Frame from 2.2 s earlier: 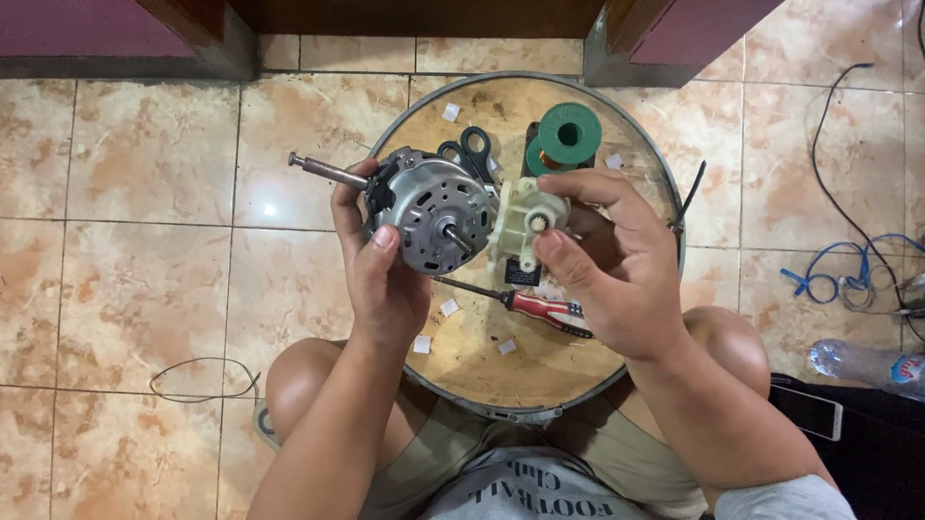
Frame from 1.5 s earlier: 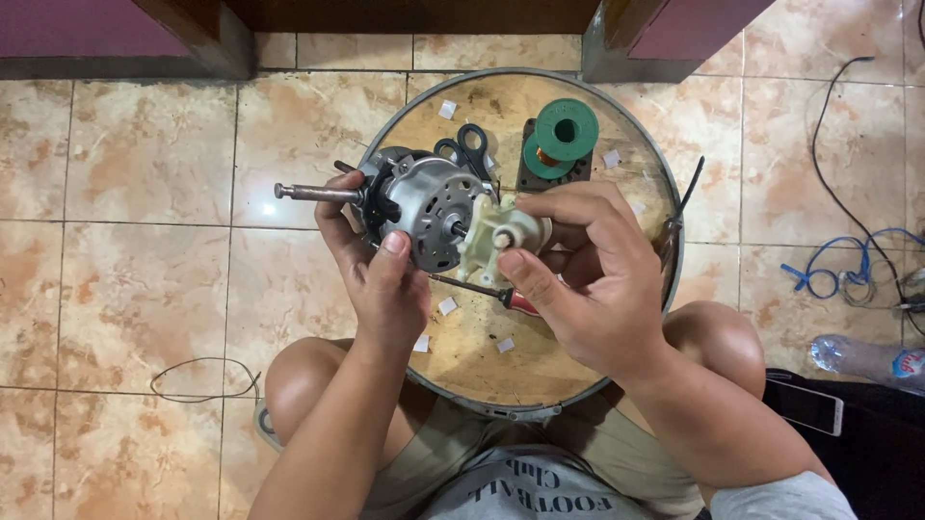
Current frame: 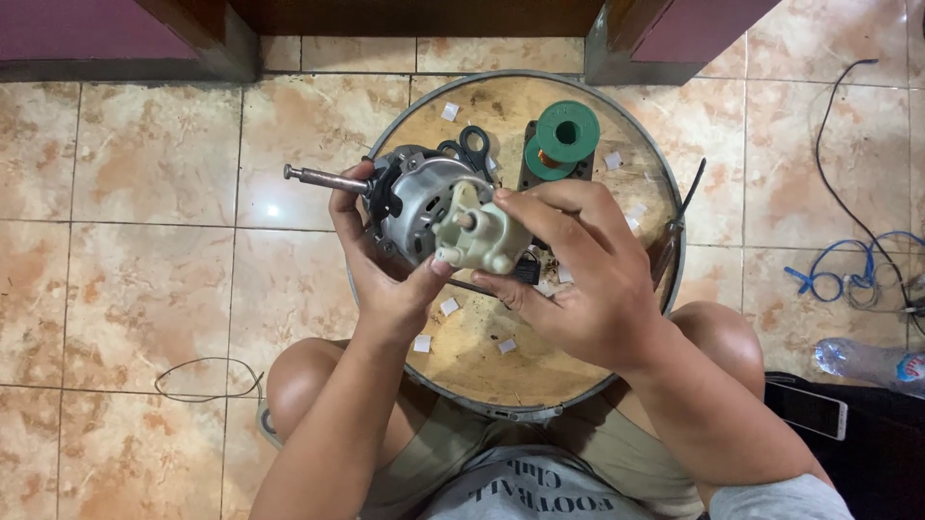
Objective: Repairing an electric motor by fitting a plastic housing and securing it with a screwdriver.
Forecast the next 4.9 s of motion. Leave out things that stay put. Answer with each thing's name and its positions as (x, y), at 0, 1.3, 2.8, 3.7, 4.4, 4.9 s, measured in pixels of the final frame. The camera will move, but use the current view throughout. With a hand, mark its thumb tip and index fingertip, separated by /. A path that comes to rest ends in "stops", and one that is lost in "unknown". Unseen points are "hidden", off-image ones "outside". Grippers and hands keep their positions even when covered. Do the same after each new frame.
cream plastic gearbox housing: (481, 234) (471, 262) (463, 226) (499, 191) (517, 185) (507, 193)
left hand: (442, 260)/(370, 171) (430, 279)/(371, 181) (423, 239)/(404, 149) (454, 246)/(382, 143) (460, 248)/(395, 162) (469, 253)/(385, 175)
right hand: (474, 278)/(508, 195) (471, 289)/(497, 227) (493, 246)/(477, 218) (523, 223)/(530, 162) (531, 227)/(554, 161) (512, 228)/(547, 176)

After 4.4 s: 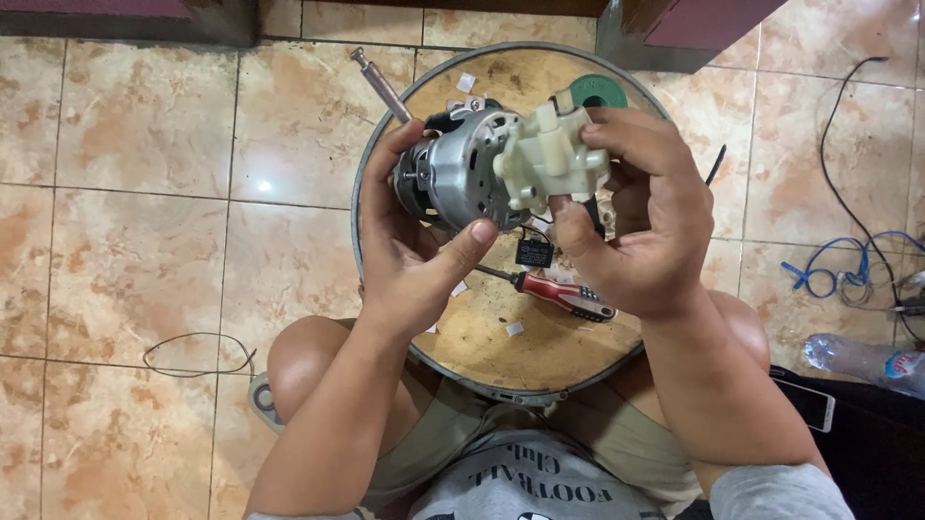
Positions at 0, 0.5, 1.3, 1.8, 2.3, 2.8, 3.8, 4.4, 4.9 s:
silver electric motor: (460, 170) (456, 170) (453, 179) (459, 189) (439, 180) (450, 188) stops
cream plastic gearbox housing: (551, 159) (539, 168) (501, 221) (496, 252) (440, 229) (457, 252) (515, 246) (594, 144) (576, 193)
left hand: (485, 225)/(418, 130) (493, 230)/(408, 143) (460, 247)/(394, 173) (447, 266)/(388, 180) (407, 247)/(371, 158) (423, 266)/(383, 172) (407, 241)/(381, 167) (395, 227)/(376, 158) (399, 228)/(381, 162)
right hand: (564, 205)/(591, 135) (541, 206)/(583, 151) (513, 257)/(538, 218) (491, 303)/(551, 252) (574, 234)/(596, 199) (533, 234)/(538, 196) (533, 305)/(555, 249) (629, 200)/(635, 127) (597, 238)/(624, 161)

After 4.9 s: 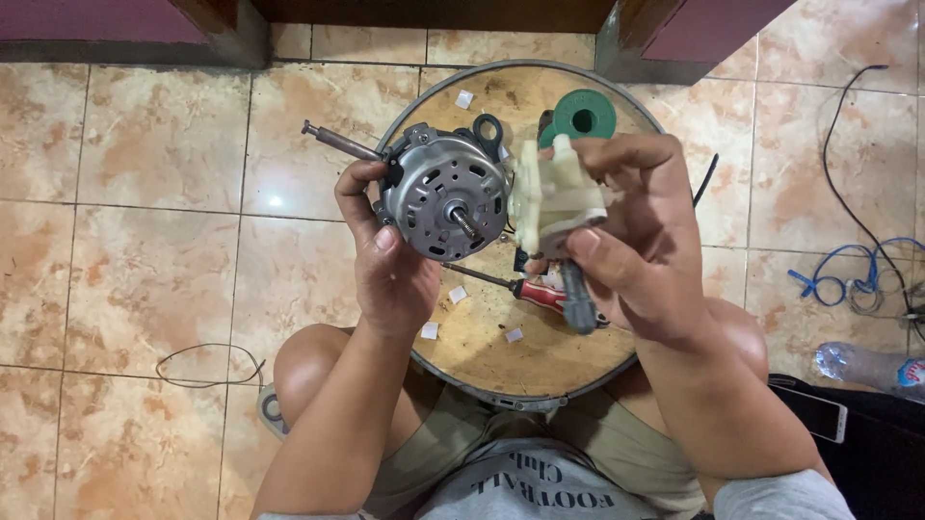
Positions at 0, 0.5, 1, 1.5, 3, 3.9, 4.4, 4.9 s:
silver electric motor: (442, 195) (445, 196) (448, 199) (444, 192) (439, 186) (468, 192) (473, 202) (467, 203)
cream plastic gearbox housing: (558, 199) (515, 209) (521, 208) (523, 229) (527, 215) (490, 220) (475, 247) (472, 256)
left hand: (395, 235)/(378, 174) (412, 231)/(393, 172) (422, 226)/(397, 174) (423, 218)/(396, 170) (428, 202)/(397, 167) (443, 208)/(430, 165) (470, 302)/(430, 162) (458, 308)/(421, 166)
right hand: (577, 241)/(602, 169) (526, 278)/(534, 170) (512, 267)/(552, 186) (506, 289)/(566, 223) (525, 257)/(546, 205) (495, 279)/(518, 207) (488, 318)/(502, 224) (536, 299)/(553, 223)

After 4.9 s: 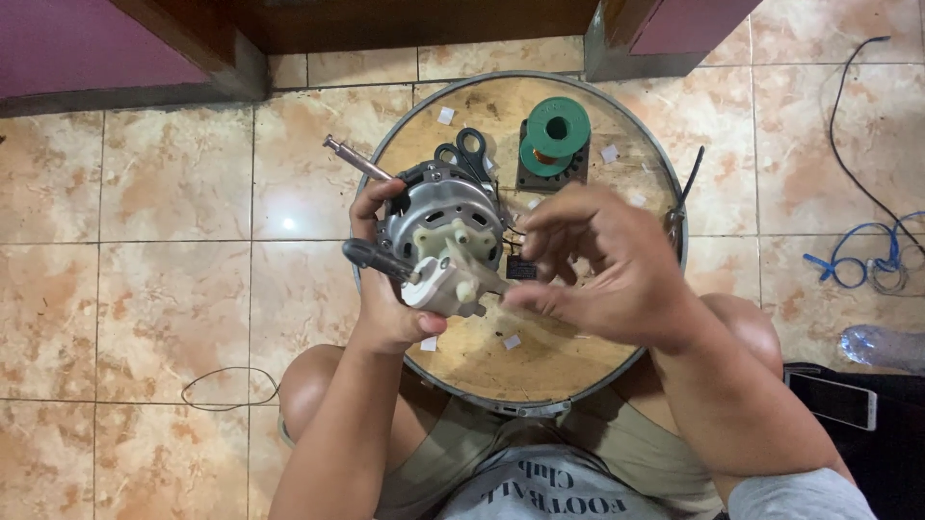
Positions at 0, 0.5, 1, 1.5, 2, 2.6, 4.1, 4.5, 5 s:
silver electric motor: (441, 220) (444, 229) (445, 215) (420, 232) (410, 270) (436, 271) (446, 288) (448, 296) (453, 301)
cream plastic gearbox housing: (449, 270) (453, 272) (442, 249) (411, 261) (401, 308) (421, 322) (452, 330) (462, 341) (468, 352)
left hand: (436, 322)/(396, 187) (424, 309)/(386, 177) (436, 305)/(406, 176) (401, 296)/(382, 192) (387, 352)/(369, 221) (411, 378)/(393, 225) (462, 386)/(399, 241) (489, 401)/(409, 248) (488, 411)/(409, 256)
right hand: (514, 308)/(525, 233) (477, 311)/(471, 195) (464, 279)/(471, 182) (589, 241)/(575, 230) (589, 245)/(583, 233) (621, 215)/(615, 202) (505, 328)/(510, 322) (509, 329)/(491, 336) (502, 341)/(499, 334)

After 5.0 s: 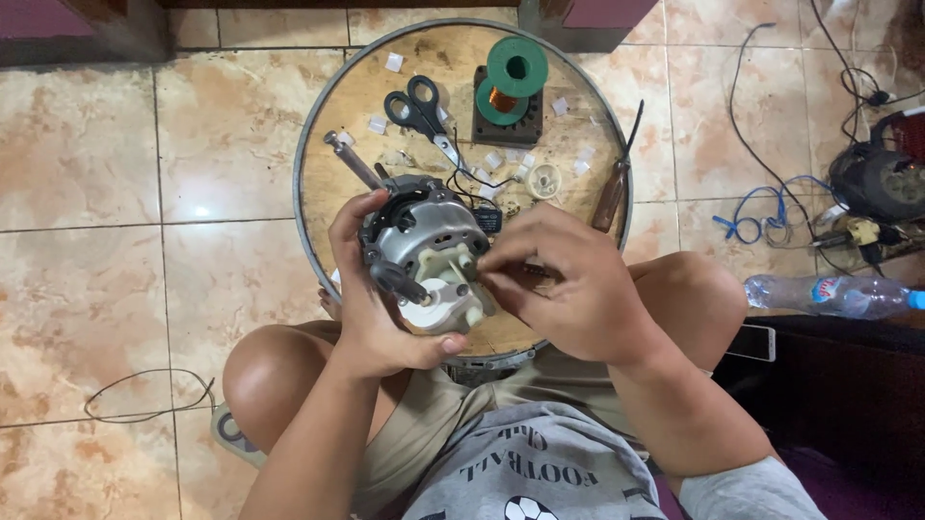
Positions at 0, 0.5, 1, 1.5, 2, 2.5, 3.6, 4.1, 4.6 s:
silver electric motor: (426, 238) (401, 224) (400, 218) (404, 220) (411, 220) (411, 223) (413, 230) stops
cream plastic gearbox housing: (445, 290) (411, 267) (412, 264) (415, 263) (421, 264) (427, 271) (441, 279) stops
small metal screw: (474, 266) (450, 251) (427, 235) hidden hidden hidden hidden hidden hidden
left hand: (470, 348)/(375, 194) (421, 312)/(352, 182) (416, 304)/(348, 183) (421, 305)/(351, 183) (427, 310)/(356, 183) (437, 312)/(359, 180) (454, 317)/(389, 177) (457, 317)/(388, 174) (460, 320)/(381, 174)
right hand: (482, 274)/(479, 264) (590, 177)/(587, 157) (551, 226)/(535, 196) (560, 225)/(537, 203) (532, 213)/(524, 188) (532, 180)/(518, 184) (453, 240)/(433, 236) (448, 267)/(440, 259) (464, 245)/(440, 246)

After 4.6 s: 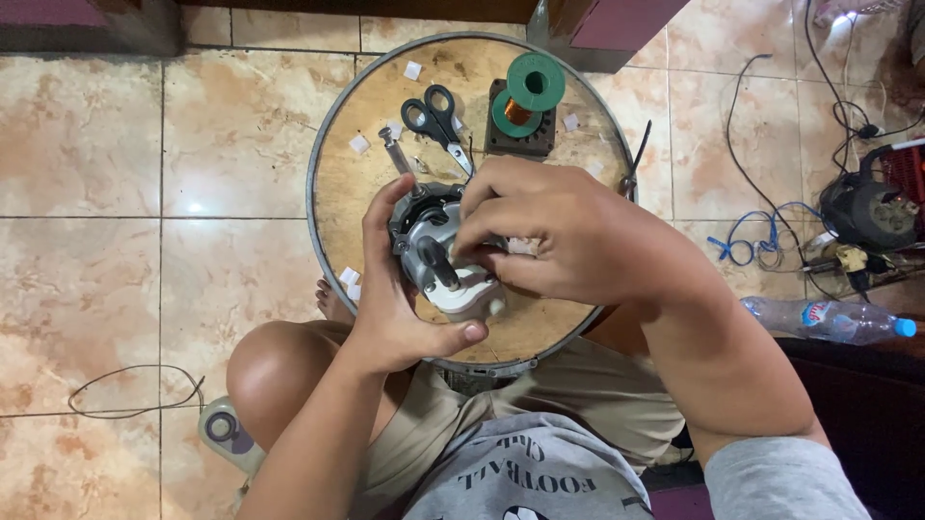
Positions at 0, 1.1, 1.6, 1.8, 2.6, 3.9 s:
silver electric motor: (434, 235) (429, 223) (416, 216) (419, 219) (398, 218) (405, 215)
cream plastic gearbox housing: (464, 286) (441, 275) (419, 267) (428, 269) (405, 265) (413, 263)
small metal screw: hidden (459, 247) (437, 238) (434, 238) (424, 237) (432, 237)
small metal screw: hidden (424, 242) (401, 235) (410, 236) (386, 233) (394, 233)
left hand: (481, 324)/(407, 178) (450, 318)/(371, 166) (426, 310)/(345, 159) (435, 316)/(356, 163) (413, 308)/(325, 164) (423, 310)/(333, 163)
right hand: (486, 251)/(463, 251) (545, 219)/(547, 169) (559, 215)/(551, 180) (551, 200)/(539, 193) (529, 219)/(522, 208) (556, 199)/(551, 196)

